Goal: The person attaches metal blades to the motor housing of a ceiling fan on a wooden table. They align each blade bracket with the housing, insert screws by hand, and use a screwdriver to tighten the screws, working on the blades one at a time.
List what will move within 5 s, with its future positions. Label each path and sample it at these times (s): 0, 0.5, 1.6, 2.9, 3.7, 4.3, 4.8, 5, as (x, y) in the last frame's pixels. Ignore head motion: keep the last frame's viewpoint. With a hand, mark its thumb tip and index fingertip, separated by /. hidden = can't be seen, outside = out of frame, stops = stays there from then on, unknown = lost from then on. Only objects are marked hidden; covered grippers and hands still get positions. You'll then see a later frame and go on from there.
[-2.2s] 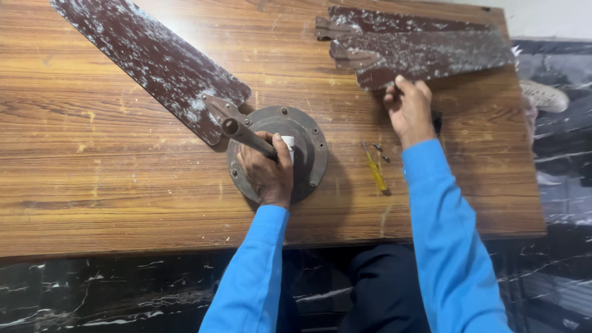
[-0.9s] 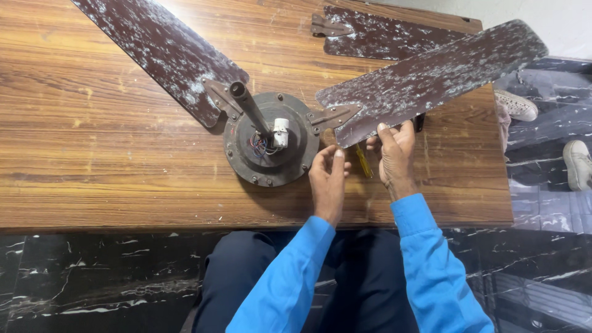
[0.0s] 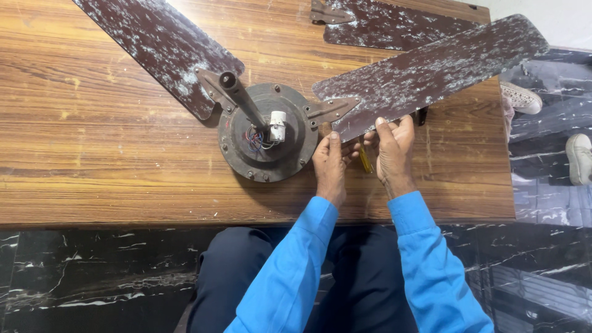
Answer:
brown speckled fan blade: (429, 77) (431, 76) (436, 75) (415, 84) (447, 76) (438, 74) stops
left hand: (335, 134)/(348, 133) (339, 132)/(354, 133) (338, 128)/(354, 129) (294, 90)/(287, 88) (272, 113)/(269, 113) stops

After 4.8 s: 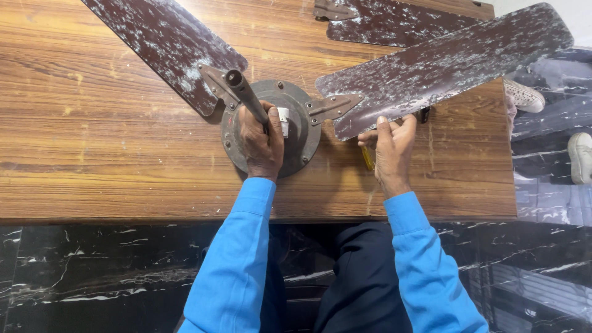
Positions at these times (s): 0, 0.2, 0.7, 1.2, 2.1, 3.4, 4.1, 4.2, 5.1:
brown speckled fan blade: (440, 71) (439, 72) (440, 73) (439, 74) (447, 75) (481, 74) (462, 77) (460, 76) (435, 75)
left hand: (274, 109)/(271, 110) (273, 109)/(272, 111) (274, 110)/(272, 110) (274, 109)/(272, 110) (275, 110)/(272, 110) (371, 116)/(388, 120) (358, 118)/(371, 123) (358, 118)/(371, 123) (343, 117)/(357, 120)
right hand: (382, 116)/(390, 112) (382, 116)/(391, 112) (383, 117)/(391, 114) (383, 117)/(391, 115) (390, 114)/(399, 107) (438, 126)/(425, 120) (379, 143)/(384, 142) (379, 141)/(382, 140) (392, 155)/(390, 146)

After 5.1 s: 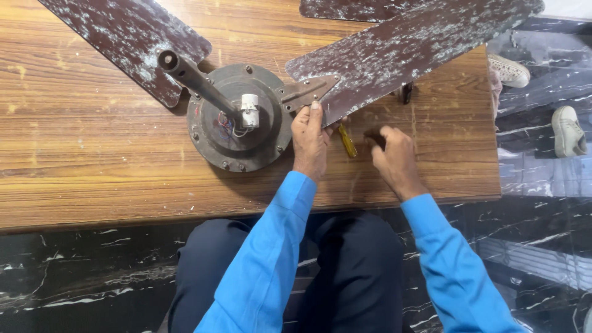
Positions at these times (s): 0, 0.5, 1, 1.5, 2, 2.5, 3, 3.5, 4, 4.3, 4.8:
brown speckled fan blade: (410, 52) (405, 54) (399, 52) (406, 45) (405, 44) (402, 42) (404, 41) (402, 39) (404, 32) stops
small metal screw: hidden hidden hidden (372, 114) (363, 104) (344, 98) (312, 97) (283, 86) hidden hidden hidden
left hand: (315, 103)/(330, 105) (312, 101)/(326, 102) (310, 103)/(327, 102) (313, 101)/(330, 102) (312, 100)/(329, 99) (310, 99)/(327, 97) (310, 101)/(324, 106) (316, 101)/(323, 100) (315, 103)/(319, 98) stops
right hand: (369, 141)/(367, 132) (356, 116)/(358, 105) (347, 114)/(349, 108) (374, 119)/(371, 107) (365, 109)/(365, 98) (348, 100)/(348, 93) (321, 96)/(314, 90) (293, 87)/(285, 85) (280, 90)/(278, 87) (279, 90)/(279, 89) (277, 88)/(281, 82)

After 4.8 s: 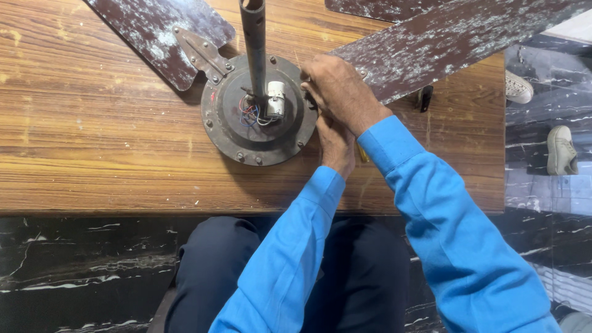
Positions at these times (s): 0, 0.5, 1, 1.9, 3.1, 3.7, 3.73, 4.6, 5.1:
brown speckled fan blade: (446, 42) (447, 40) (437, 41) (432, 42) (433, 47) (433, 48) (433, 48) (431, 45) (429, 44)

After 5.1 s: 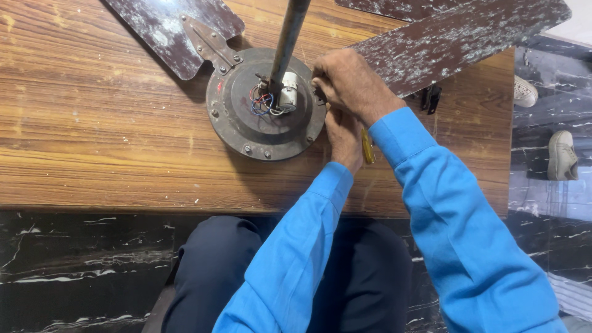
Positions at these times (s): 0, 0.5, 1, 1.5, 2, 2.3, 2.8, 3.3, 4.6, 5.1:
brown speckled fan blade: (445, 45) (441, 49) (440, 51) (430, 56) (414, 68) (430, 53) (421, 58) (423, 59) (420, 61) (419, 63)

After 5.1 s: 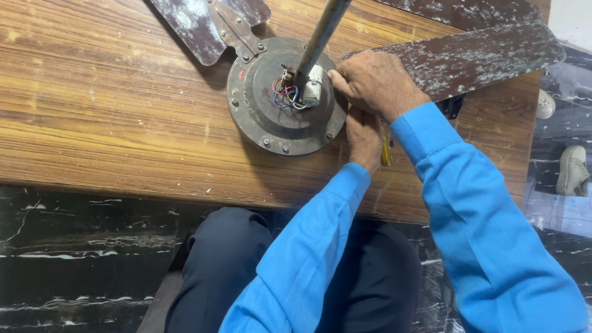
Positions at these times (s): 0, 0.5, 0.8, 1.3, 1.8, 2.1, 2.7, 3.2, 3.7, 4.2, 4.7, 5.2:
ceiling fan motor with rod and one blade: (287, 96) (287, 96) (287, 96) (287, 96) (287, 96) (287, 96) (287, 96) (287, 99) (280, 133) (280, 154) stops
brown speckled fan blade: (453, 66) (453, 66) (452, 66) (456, 69) (554, 92) outside (572, 224) (558, 215) (591, 201) (556, 187) (512, 159) (502, 157)
left hand: (374, 99)/(376, 93) (373, 99)/(377, 95) (372, 96)/(378, 94) (373, 97)/(384, 109) (401, 117)/(418, 126) (425, 167)/(442, 172) (398, 75)/(330, 20) (345, 23)/(321, 79) (314, 91)/(300, 140) (317, 130)/(299, 171) (310, 139)/(302, 175) (331, 157)/(313, 155)
right hand: (332, 74)/(350, 83) (333, 73)/(349, 62) (335, 74)/(344, 64) (414, 46)/(404, 42) (506, 169)/(470, 165) (530, 187)/(499, 198) (523, 235)/(496, 250) (501, 227)/(485, 248) (482, 206)/(468, 232) (461, 201)/(452, 230) (450, 179)/(445, 206) (448, 175)/(444, 200)

